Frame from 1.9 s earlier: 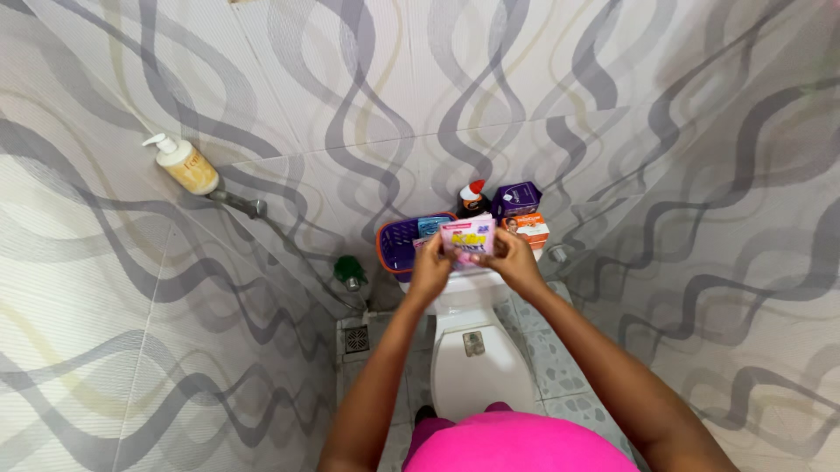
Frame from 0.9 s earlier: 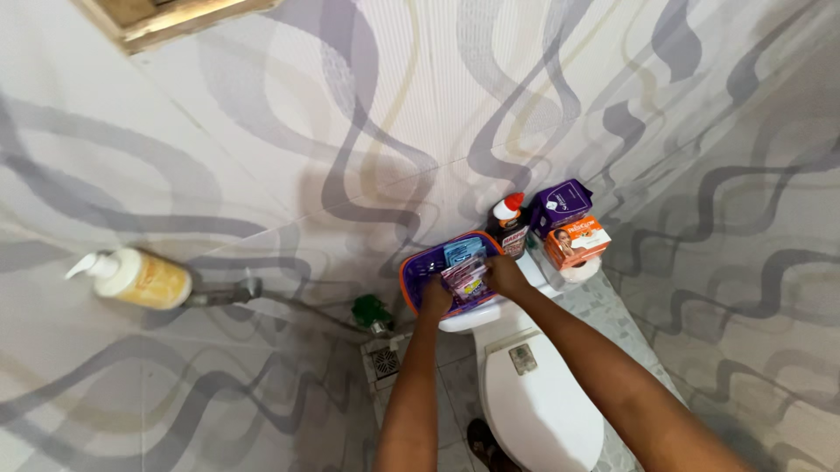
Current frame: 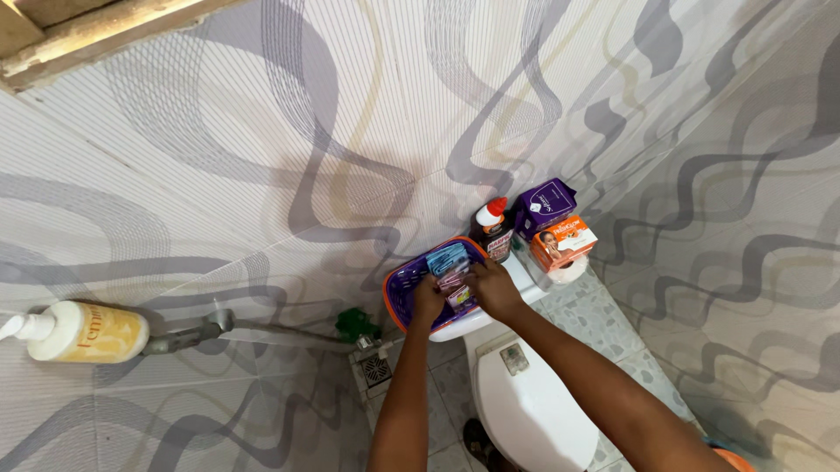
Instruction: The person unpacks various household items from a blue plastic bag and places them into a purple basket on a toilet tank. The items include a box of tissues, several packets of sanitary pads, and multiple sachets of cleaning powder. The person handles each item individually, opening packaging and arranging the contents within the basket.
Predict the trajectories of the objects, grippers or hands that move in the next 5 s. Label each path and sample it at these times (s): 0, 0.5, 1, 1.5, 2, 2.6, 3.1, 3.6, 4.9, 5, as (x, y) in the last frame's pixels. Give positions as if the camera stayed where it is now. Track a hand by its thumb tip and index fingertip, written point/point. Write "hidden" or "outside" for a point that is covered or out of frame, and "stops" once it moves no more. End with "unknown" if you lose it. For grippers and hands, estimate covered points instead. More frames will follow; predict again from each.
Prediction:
left hand: (454, 283)/(441, 279) (447, 279)/(445, 279) (466, 301)/(442, 277) (467, 303)/(424, 271) (472, 302)/(435, 261) (464, 297)/(430, 262) (465, 298)/(437, 268) (463, 296)/(434, 261) (422, 283)/(415, 276) (421, 305)/(420, 290)
right hand: (474, 288)/(468, 283) (472, 284)/(468, 278) (496, 277)/(492, 263) (493, 290)/(494, 265) (484, 280)/(478, 260) (470, 272)/(466, 266) (474, 287)/(460, 262) (473, 277)/(462, 260) (508, 305)/(516, 287) (513, 315)/(519, 295)

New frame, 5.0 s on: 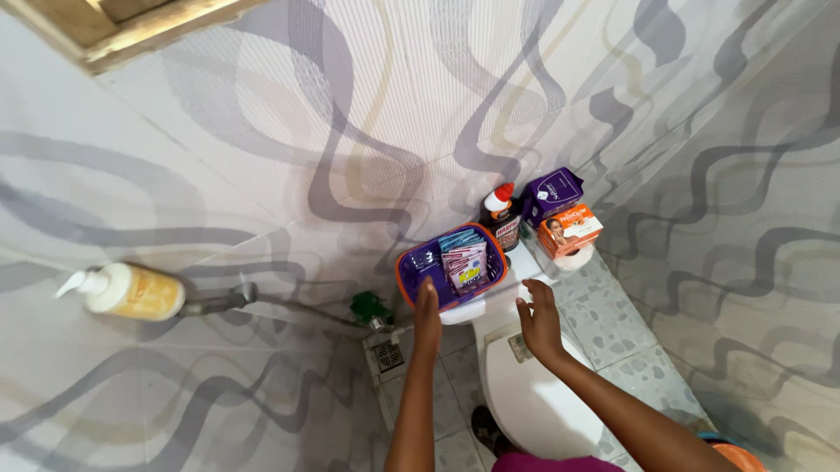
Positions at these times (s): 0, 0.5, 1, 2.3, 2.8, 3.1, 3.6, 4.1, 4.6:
left hand: (430, 290)/(430, 278) (451, 414)/(460, 394) outside outside outside outside outside outside outside
right hand: (519, 299)/(524, 281) (529, 379)/(524, 372) outside outside outside outside outside outside outside

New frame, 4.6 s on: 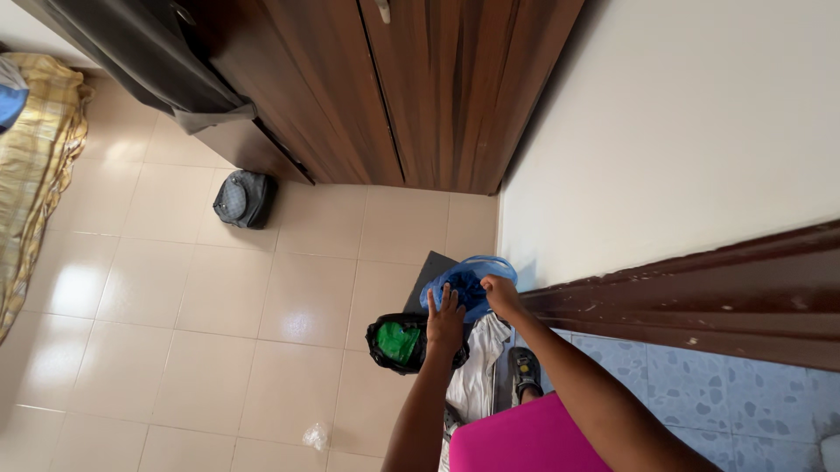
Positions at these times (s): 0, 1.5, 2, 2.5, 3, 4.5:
light blue plastic bag: (465, 288) (483, 316) (511, 322) (464, 335) (458, 317) (602, 353)
blue and black striped bag: (465, 287) (486, 317) (506, 323) (524, 335) (524, 317) outside
left hand: (459, 321)/(461, 306) (460, 353)/(470, 330) (459, 323)/(457, 296) (451, 334)/(436, 325) (458, 321)/(446, 325) (645, 349)/(707, 362)
right hand: (481, 277)/(477, 277) (471, 299)/(482, 299) (507, 300)/(511, 312) (546, 305)/(549, 312) (539, 298)/(553, 312) (819, 450)/(838, 431)

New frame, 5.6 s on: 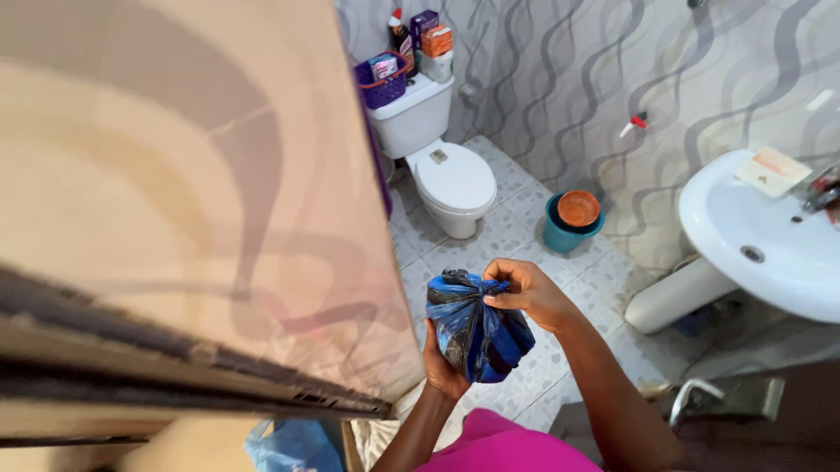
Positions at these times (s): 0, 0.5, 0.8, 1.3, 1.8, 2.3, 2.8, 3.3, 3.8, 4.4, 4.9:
blue and black striped bag: (476, 326) (498, 306) (481, 268) (479, 226) (493, 180) (505, 165) (489, 161) (486, 154) (478, 152) (484, 163) (472, 169)
left hand: (425, 317)/(467, 301) (444, 292)/(487, 281) (434, 259)/(473, 249) (450, 214)/(472, 200) (461, 179)/(482, 169) (461, 173)/(469, 181) (493, 139)/(476, 134) (481, 149)/(481, 151) (443, 141)/(449, 136) (473, 146)/(478, 150) (436, 161)/(450, 157)
right hand: (486, 301)/(489, 289) (514, 269)/(508, 278) (500, 235)/(497, 230) (489, 150)/(494, 145) (497, 169)/(490, 151) (494, 142)/(493, 137) (481, 144)/(477, 136) (484, 108)/(479, 113) (483, 115)/(480, 116) (486, 116)/(480, 113) (473, 140)/(471, 132)

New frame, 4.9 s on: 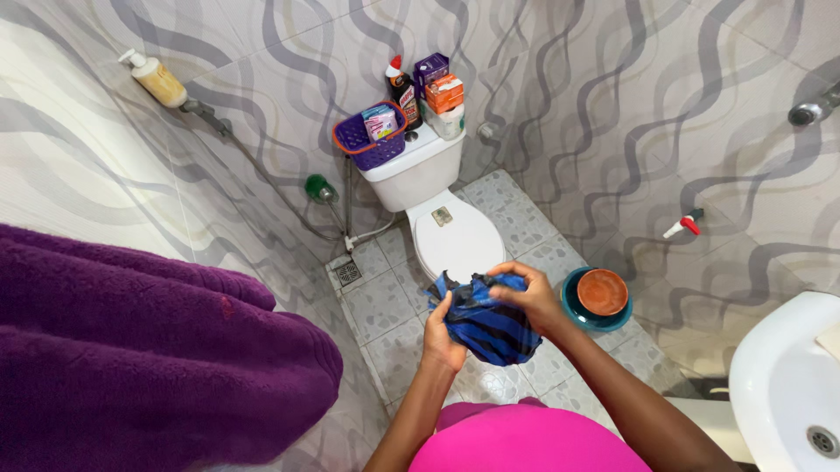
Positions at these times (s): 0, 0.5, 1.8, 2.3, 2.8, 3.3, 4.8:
blue and black striped bag: (488, 319) (481, 311) (462, 205) (460, 214) (460, 218) (462, 221) (471, 235)
left hand: (446, 293)/(464, 288) (440, 288)/(458, 286) (442, 198)/(447, 200) (440, 203)/(445, 206) (434, 214)/(436, 218) (438, 221)/(442, 215) (437, 248)/(440, 248)
right hand: (496, 288)/(496, 274) (511, 261)/(496, 269) (477, 177)/(471, 187) (480, 195)/(482, 191) (460, 227)/(470, 233) (450, 232)/(445, 228) (463, 261)/(467, 259)

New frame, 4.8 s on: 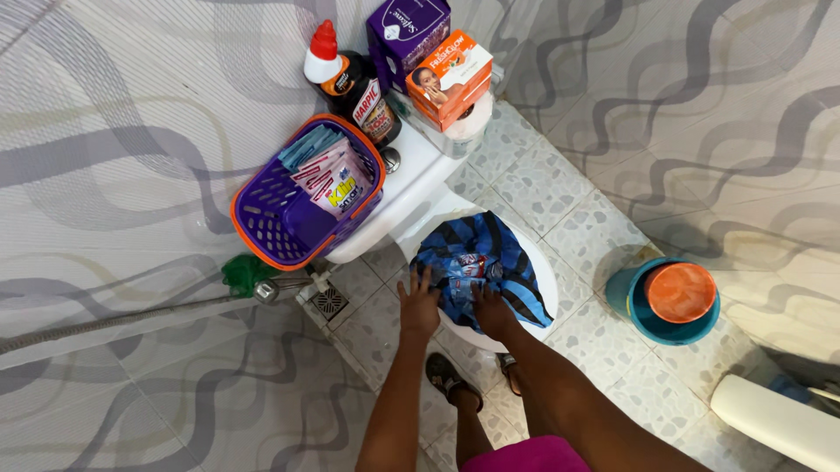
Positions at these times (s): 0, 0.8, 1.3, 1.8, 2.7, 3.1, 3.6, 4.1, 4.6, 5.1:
Hypo bleach sachet: (469, 270) (461, 298) (411, 315) (428, 314) (433, 304) (366, 304) (251, 258) (242, 205) (285, 208) (287, 214)
Hypo bleach sachet: hidden hidden (464, 271) (462, 270) (452, 264) (372, 255) (273, 211) (221, 205) (275, 205) (278, 211)
left hand: (432, 303)/(436, 298) (455, 292)/(450, 280) (413, 313)/(394, 294) (427, 305)/(423, 298) (432, 315)/(431, 304) (359, 307)/(359, 296) (215, 261)/(230, 255) (206, 198)/(205, 190) (243, 214)/(240, 208) (258, 221)/(245, 224)
right hand: (473, 309)/(475, 300) (493, 312)/(487, 300) (478, 286)/(472, 263) (496, 285)/(495, 284) (485, 295)/(466, 270) (392, 277)/(383, 268) (271, 213)/(273, 200) (233, 235)/(221, 196) (292, 212)/(291, 191) (278, 209)/(282, 188)

